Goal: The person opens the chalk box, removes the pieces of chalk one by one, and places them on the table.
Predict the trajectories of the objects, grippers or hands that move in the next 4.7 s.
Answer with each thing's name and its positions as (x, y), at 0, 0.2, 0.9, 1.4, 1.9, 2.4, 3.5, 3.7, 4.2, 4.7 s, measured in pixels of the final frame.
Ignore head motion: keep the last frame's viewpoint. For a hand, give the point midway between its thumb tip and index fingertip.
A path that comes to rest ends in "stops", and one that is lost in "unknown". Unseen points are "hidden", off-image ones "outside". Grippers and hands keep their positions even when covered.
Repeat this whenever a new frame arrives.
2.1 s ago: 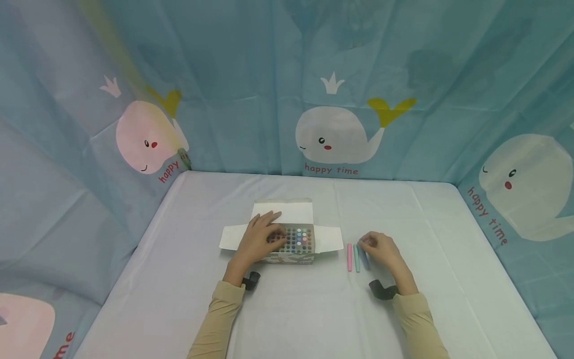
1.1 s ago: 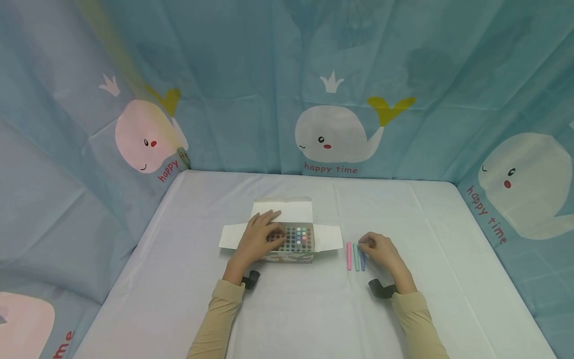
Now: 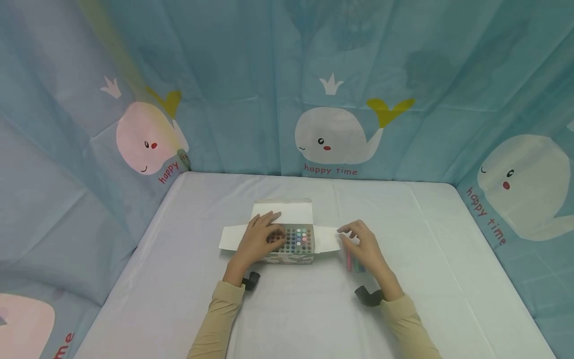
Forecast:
white chalk stick: (299, 243) (299, 243) (299, 243) (299, 243) (298, 243) (298, 242) (297, 238) (299, 237) (306, 235) (320, 238)
right hand: (336, 236) (324, 240) (295, 248) (293, 248) (291, 248) (291, 244) (292, 237) (293, 234) (302, 226) (315, 227)

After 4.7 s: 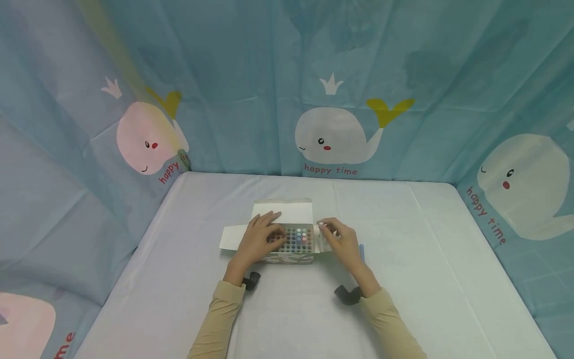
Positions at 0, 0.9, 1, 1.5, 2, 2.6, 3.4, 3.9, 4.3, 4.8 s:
white chalk stick: (320, 237) (346, 240) (349, 240) (365, 247) (368, 255) stops
right hand: (315, 227) (340, 228) (343, 229) (358, 234) (362, 241) (361, 245) (359, 233) (340, 231) (320, 235) (295, 234)

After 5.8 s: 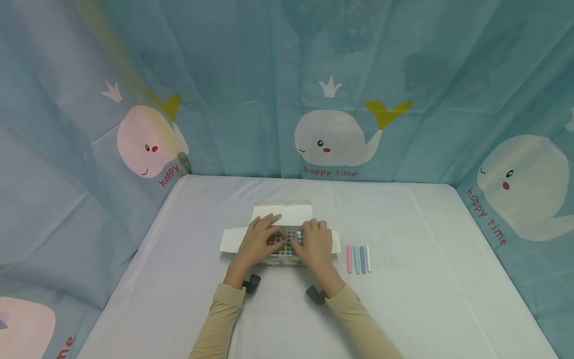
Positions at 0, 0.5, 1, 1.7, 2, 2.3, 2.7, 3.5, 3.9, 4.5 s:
white chalk stick: (299, 235) (299, 234) (298, 234) (296, 232) (297, 229) (298, 229) (303, 231) (326, 226) (347, 230) (371, 247)
right hand: (293, 236) (293, 236) (291, 235) (291, 231) (291, 226) (292, 225) (300, 220) (323, 215) (344, 219) (368, 232)

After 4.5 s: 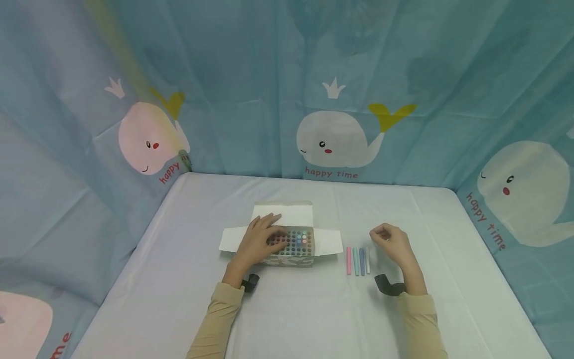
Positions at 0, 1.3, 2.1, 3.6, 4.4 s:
right hand: (368, 234) (370, 249) (367, 236) (299, 234) (300, 230)

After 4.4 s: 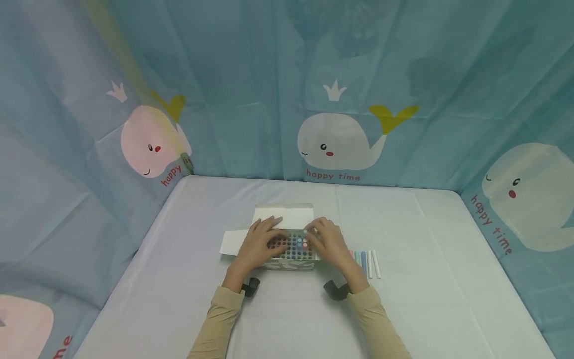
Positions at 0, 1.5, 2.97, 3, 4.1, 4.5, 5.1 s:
green chalk stick: (305, 234) (335, 231) (384, 264) stops
right hand: (300, 233) (331, 221) (379, 254) (379, 254) (364, 232) (329, 232) (297, 237)

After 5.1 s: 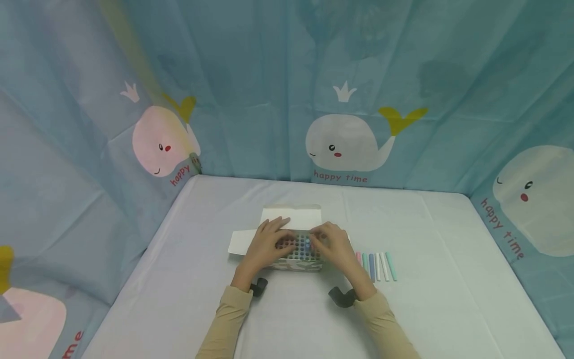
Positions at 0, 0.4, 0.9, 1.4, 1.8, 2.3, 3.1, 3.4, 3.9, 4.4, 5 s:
green chalk stick: (308, 238) (307, 239) (306, 239) (305, 238) (304, 238) (310, 237) (334, 232) (346, 234) (366, 241) (381, 247) (398, 263)
right hand: (305, 237) (301, 242) (301, 242) (300, 239) (298, 234) (305, 228) (332, 220) (343, 224) (362, 229) (376, 235) (392, 249)

